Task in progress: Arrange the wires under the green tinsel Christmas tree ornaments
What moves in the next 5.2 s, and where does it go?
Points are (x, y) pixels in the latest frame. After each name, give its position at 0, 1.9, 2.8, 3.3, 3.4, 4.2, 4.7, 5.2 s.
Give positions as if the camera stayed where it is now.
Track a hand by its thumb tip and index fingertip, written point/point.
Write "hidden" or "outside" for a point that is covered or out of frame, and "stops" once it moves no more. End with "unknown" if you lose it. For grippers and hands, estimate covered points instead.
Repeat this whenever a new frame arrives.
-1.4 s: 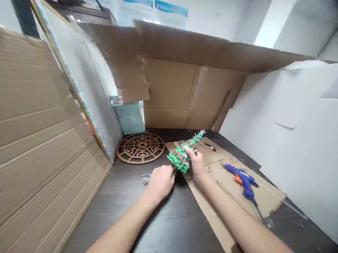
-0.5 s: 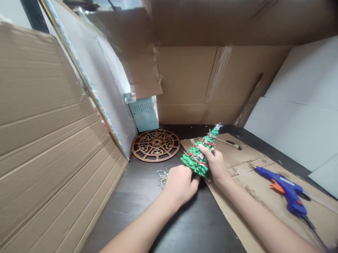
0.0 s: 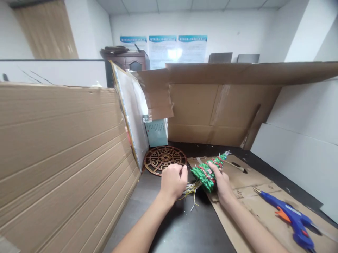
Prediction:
green Christmas tree ornament with wires: (208, 172) (209, 169) (210, 172) (209, 172) (209, 172) (215, 168) stops
right hand: (207, 164)/(206, 167) (210, 159)/(208, 166) (209, 162)/(207, 169) (207, 165)/(207, 169) (206, 165)/(206, 169) (219, 158)/(215, 161) stops

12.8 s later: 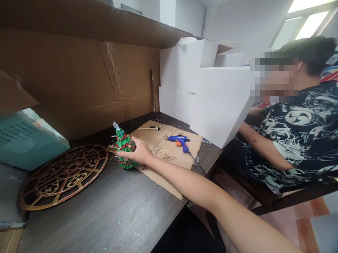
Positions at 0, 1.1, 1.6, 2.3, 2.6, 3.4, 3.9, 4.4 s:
green Christmas tree ornament with wires: (125, 150) (126, 160) (116, 178) stops
green Christmas tree ornament with wires: hidden hidden hidden outside outside (98, 202) (73, 234) (73, 241)
right hand: (115, 155)/(125, 147) (120, 165)/(127, 147) (120, 154)/(132, 124) outside (154, 240)/(148, 223) (63, 198)/(90, 189) (42, 232)/(66, 220) outside/(71, 219)

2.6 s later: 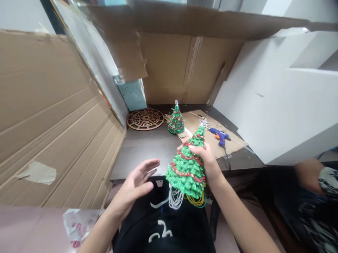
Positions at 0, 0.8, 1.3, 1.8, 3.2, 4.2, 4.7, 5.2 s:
green Christmas tree ornament with wires: (176, 121) (176, 121) (176, 121) (176, 121) (176, 121) (176, 118) (180, 137) (171, 147)
green Christmas tree ornament with wires: (190, 165) (160, 132) (149, 137) (148, 140) (149, 146) (144, 139) stops
left hand: (154, 185)/(161, 165) (136, 155)/(160, 156) (145, 169)/(151, 171) unknown
right hand: (187, 147)/(184, 145) (152, 120)/(160, 123) (141, 129)/(147, 131) (139, 138)/(149, 132) (165, 163)/(164, 164) (173, 114)/(175, 115) (168, 121)/(171, 131) unknown

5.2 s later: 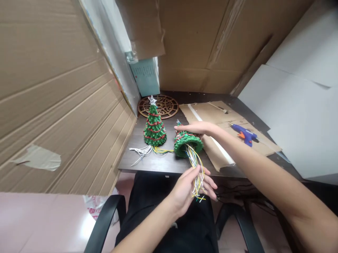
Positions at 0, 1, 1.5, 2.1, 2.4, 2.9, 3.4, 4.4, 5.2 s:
left hand: (200, 165)/(208, 174) (189, 159)/(186, 160) (189, 159)/(186, 168) (192, 162)/(186, 160) (187, 157)/(188, 156) (191, 162)/(185, 163) (185, 164)/(181, 163) (176, 167)/(175, 157) (183, 162)/(183, 163)

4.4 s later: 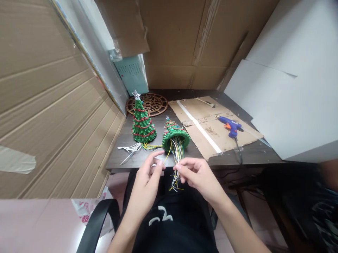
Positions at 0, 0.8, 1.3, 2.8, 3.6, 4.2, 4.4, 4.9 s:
left hand: (164, 160)/(164, 151) (171, 155)/(172, 157) (170, 157)/(171, 157) (169, 156)/(170, 158) (176, 156)/(180, 160) (175, 154)/(180, 157) (175, 152)/(179, 156) (173, 156)/(174, 161)
right hand: (176, 164)/(175, 170) (181, 158)/(182, 161) (179, 166)/(180, 167) (189, 168)/(186, 167) (185, 164)/(183, 166) (175, 173)/(176, 178) (175, 175)/(174, 180) (182, 179)/(183, 182)

